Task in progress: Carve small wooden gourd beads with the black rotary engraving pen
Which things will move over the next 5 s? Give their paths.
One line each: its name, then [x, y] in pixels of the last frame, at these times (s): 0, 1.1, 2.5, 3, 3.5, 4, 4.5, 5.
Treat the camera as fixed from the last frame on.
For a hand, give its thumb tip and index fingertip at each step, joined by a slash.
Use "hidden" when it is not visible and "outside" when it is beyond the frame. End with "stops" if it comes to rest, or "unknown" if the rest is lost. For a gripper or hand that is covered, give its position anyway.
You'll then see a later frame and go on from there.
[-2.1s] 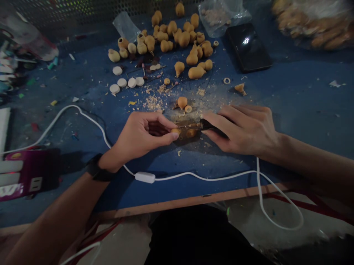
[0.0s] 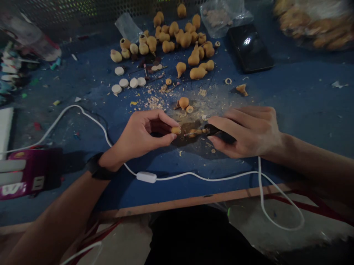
small tan gourd bead: [176, 130] [178, 132] [173, 141] [174, 136] [175, 138] stops
left hand: [179, 138]/[177, 130] [183, 140]/[178, 134] [175, 148]/[174, 144] [177, 144]/[174, 137] [181, 145]/[173, 139] [182, 144]/[175, 138] stops
right hand: [210, 134]/[204, 125] [206, 129]/[203, 120] [208, 130]/[206, 122] [206, 140]/[203, 129] [206, 143]/[201, 129] [204, 133]/[200, 124] stops

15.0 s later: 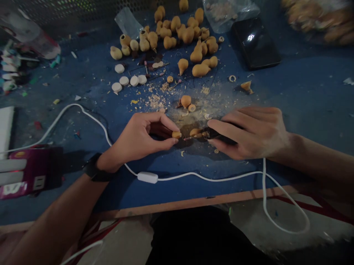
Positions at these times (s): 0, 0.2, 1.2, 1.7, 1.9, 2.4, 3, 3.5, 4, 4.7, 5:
right hand: [207, 137]/[207, 127] [207, 142]/[204, 130] [207, 142]/[202, 131] [207, 142]/[202, 133] [207, 142]/[202, 131] [207, 141]/[202, 131] [207, 140]/[202, 131] [206, 141]/[204, 130] stops

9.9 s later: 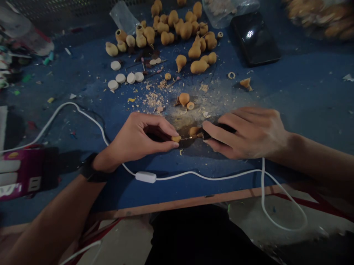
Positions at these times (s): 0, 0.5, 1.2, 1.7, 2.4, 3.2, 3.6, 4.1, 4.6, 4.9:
small tan gourd bead: [176, 138] [176, 139] [176, 139] [175, 136] [173, 130] [175, 129] [175, 127] [177, 132] stops
left hand: [181, 144]/[174, 142] [181, 144]/[174, 141] [180, 145]/[174, 143] [179, 143]/[176, 138] [179, 135]/[177, 129] [181, 136]/[179, 129] [182, 134]/[179, 128] [185, 140]/[178, 132] [183, 138]/[178, 132] [183, 138]/[178, 134]

